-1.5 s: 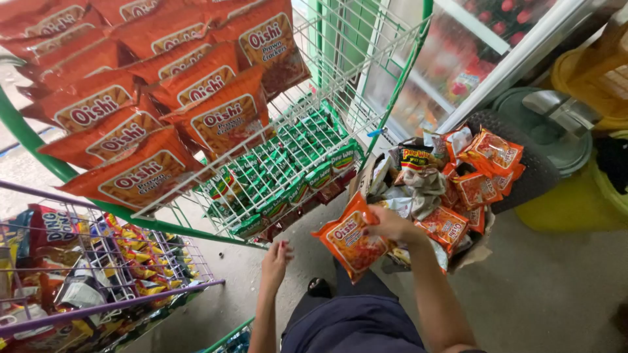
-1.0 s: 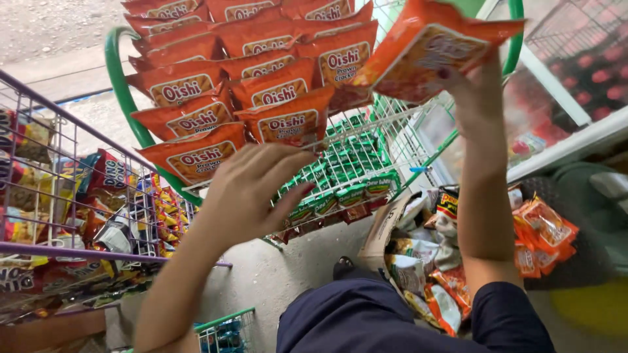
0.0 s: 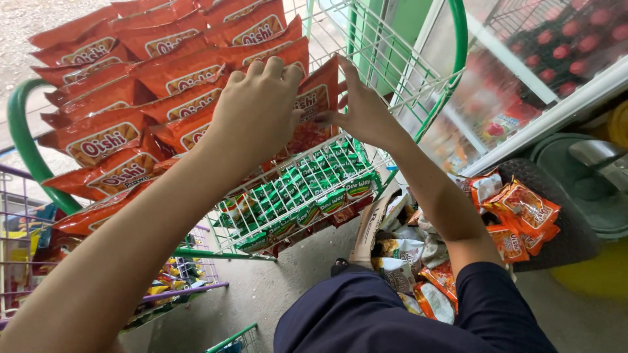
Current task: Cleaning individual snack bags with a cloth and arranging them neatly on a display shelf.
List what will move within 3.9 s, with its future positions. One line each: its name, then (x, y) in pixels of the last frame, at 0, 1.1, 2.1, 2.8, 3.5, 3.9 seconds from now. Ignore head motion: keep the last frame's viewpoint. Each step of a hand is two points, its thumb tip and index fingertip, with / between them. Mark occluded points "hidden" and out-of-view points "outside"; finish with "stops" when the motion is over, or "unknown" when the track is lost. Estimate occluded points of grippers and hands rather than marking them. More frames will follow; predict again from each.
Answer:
orange Oishi prawn cracker bag: (312, 108) (294, 100) (294, 97) (283, 82) hidden hidden
left hand: (293, 111)/(288, 72) (273, 84)/(259, 78) (258, 85)/(272, 73) (325, 293)/(325, 271) (315, 330)/(307, 330) (358, 326)/(349, 328)
right hand: (315, 122)/(339, 54) (292, 143)/(304, 144) (316, 132)/(309, 129) outside (454, 320)/(450, 313) (490, 295)/(486, 292)

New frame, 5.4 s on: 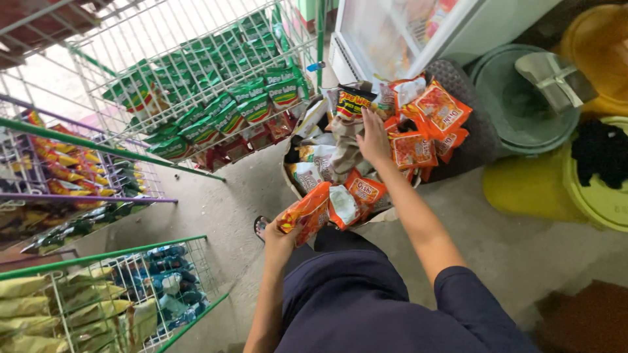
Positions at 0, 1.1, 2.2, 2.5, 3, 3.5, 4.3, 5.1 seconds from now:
orange Oishi prawn cracker bag: (305, 213) (309, 206) (310, 217) (312, 221) (317, 220) (321, 232) (306, 192) (303, 200)
beige cleaning cloth: (345, 147) (365, 198) (329, 172) (323, 175) (328, 179) (349, 220) (310, 216) (339, 203)
left hand: (306, 227)/(298, 209) (306, 223)/(301, 215) (322, 229)/(305, 203) (300, 226)/(303, 199) (302, 222)/(304, 198) (296, 221)/(305, 208) (289, 207)/(294, 186) (280, 212)/(285, 188)
right hand: (357, 133)/(361, 105) (373, 178)/(375, 183) (328, 211)/(313, 190) (327, 211)/(313, 191) (337, 199)/(321, 189) (341, 179)/(343, 187) (305, 219)/(300, 204) (311, 208)/(301, 197)

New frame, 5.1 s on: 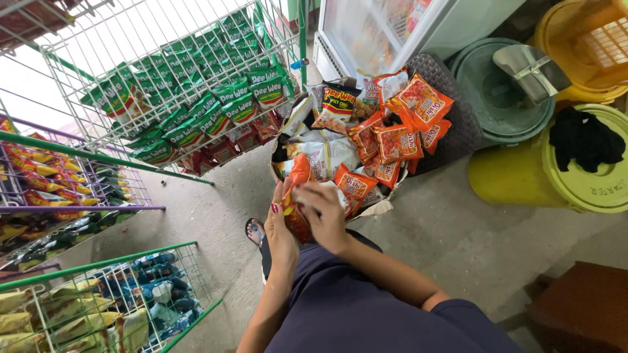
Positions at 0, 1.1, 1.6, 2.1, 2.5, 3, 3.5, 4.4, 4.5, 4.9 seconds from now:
orange Oishi prawn cracker bag: (296, 194) (297, 188) (303, 188) (300, 212) (298, 217) (301, 219) (306, 223) (320, 222) (322, 225) (304, 212)
beige cleaning cloth: (332, 194) (331, 207) (336, 208) (331, 207) (336, 210) (339, 210) (350, 218) (343, 196) (345, 196) (359, 195)
left hand: (274, 205)/(277, 182) (268, 208)/(275, 183) (268, 209)/(276, 186) (261, 215)/(283, 202) (253, 216)/(279, 218) (251, 216)/(276, 216) (253, 213)/(275, 210) (317, 229)/(310, 218) (317, 231)/(312, 218) (299, 216)/(291, 207)
right hand: (304, 201)/(294, 190) (291, 224)/(284, 217) (291, 223)/(282, 219) (325, 173)/(319, 165) (327, 180)/(324, 171) (327, 180)/(324, 166) (325, 193)/(326, 196) (325, 193)/(326, 191) (325, 191)/(326, 189) (381, 161)/(366, 156)

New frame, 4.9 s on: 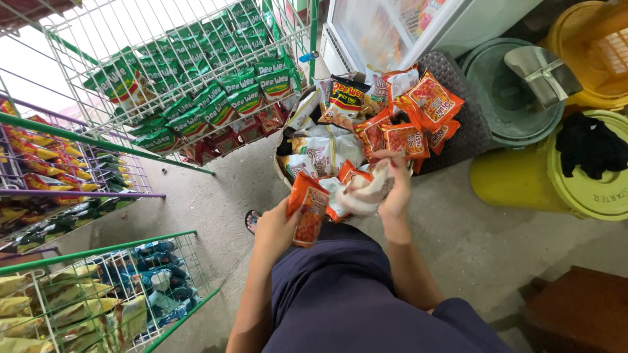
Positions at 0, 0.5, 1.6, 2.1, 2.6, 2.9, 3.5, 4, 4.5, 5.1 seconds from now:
orange Oishi prawn cracker bag: (308, 208) (325, 221) (312, 218) (311, 213) (306, 202) (308, 215) (295, 224) (242, 195) (175, 213) (157, 188)
beige cleaning cloth: (365, 194) (327, 185) (310, 187) (316, 187) (348, 200) (348, 215) (332, 212) (256, 215) (217, 207) (159, 196)
left hand: (303, 213)/(294, 203) (324, 218)/(316, 216) (309, 212)/(305, 211) (307, 213)/(303, 208) (295, 212)/(296, 199) (293, 216)/(286, 180) (272, 203)/(280, 203) (228, 212)/(237, 197) (179, 241)/(184, 210) (123, 200)/(158, 178)
right hand: (390, 161)/(375, 155) (321, 181)/(316, 177) (298, 182)/(292, 180) (309, 181)/(299, 174) (338, 175)/(345, 150) (330, 185)/(326, 175) (305, 194)/(305, 180) (257, 219)/(241, 206) (225, 227)/(198, 214) (159, 195)/(149, 155)

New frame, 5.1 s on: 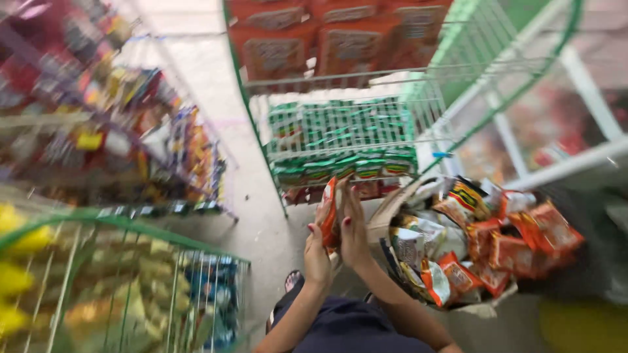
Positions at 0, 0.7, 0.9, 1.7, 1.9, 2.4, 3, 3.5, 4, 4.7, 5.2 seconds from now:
orange Oishi prawn cracker bag: (330, 213) (343, 212) (348, 229) (326, 241) (323, 249) (312, 229) (324, 245) (330, 246) (328, 239) (332, 249) (325, 249)
beige cleaning cloth: (339, 221) (338, 248) (343, 249) (318, 277) (319, 275) (347, 258) (332, 270) (356, 269) (351, 283) (358, 287) (362, 277)
left hand: (307, 213)/(328, 205) (311, 212)/(338, 207) (327, 230)/(350, 223) (303, 227)/(332, 232) (307, 239)/(330, 245) (275, 220)/(303, 219) (293, 238)/(317, 231) (278, 232)/(300, 218) (279, 225)/(299, 213) (309, 225)/(319, 218) (291, 217)/(308, 218)
right hand: (345, 220)/(341, 187) (306, 259)/(319, 225) (344, 259)/(360, 225) (357, 231)/(363, 208) (361, 233)/(354, 228) (398, 234)/(386, 231) (361, 222)/(353, 217) (389, 239)/(372, 245) (372, 243)/(362, 241) (357, 264)/(361, 249) (371, 252)/(376, 254)

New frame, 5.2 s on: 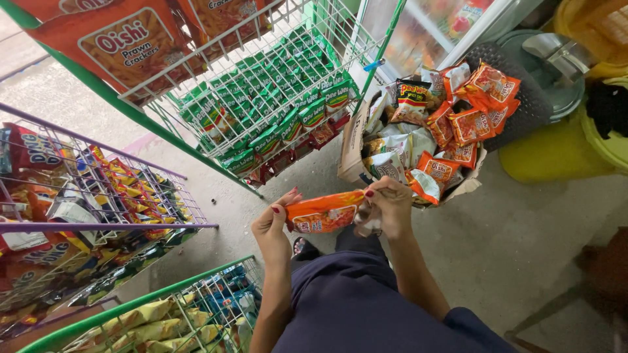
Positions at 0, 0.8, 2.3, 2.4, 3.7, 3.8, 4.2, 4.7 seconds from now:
orange Oishi prawn cracker bag: (324, 213) (327, 214) (310, 188) (308, 198) (308, 200) (302, 196) (305, 200) (299, 203)
beige cleaning cloth: (368, 218) (376, 188) (332, 192) (322, 172) (335, 203) (348, 198) (330, 204) (328, 238)
left hand: (275, 202)/(291, 194) (311, 215)/(316, 187) (273, 212)/(287, 182) (283, 207)/(294, 183) (271, 216)/(286, 184) (266, 217)/(276, 185) (261, 218)/(272, 189) (248, 223)/(267, 195)
right hand: (364, 190)/(369, 190) (355, 172)/(359, 170) (304, 228)/(296, 203) (320, 197)/(313, 173) (339, 189)/(328, 175) (318, 214)/(303, 202) (335, 188)/(326, 173) (339, 182)/(331, 166)

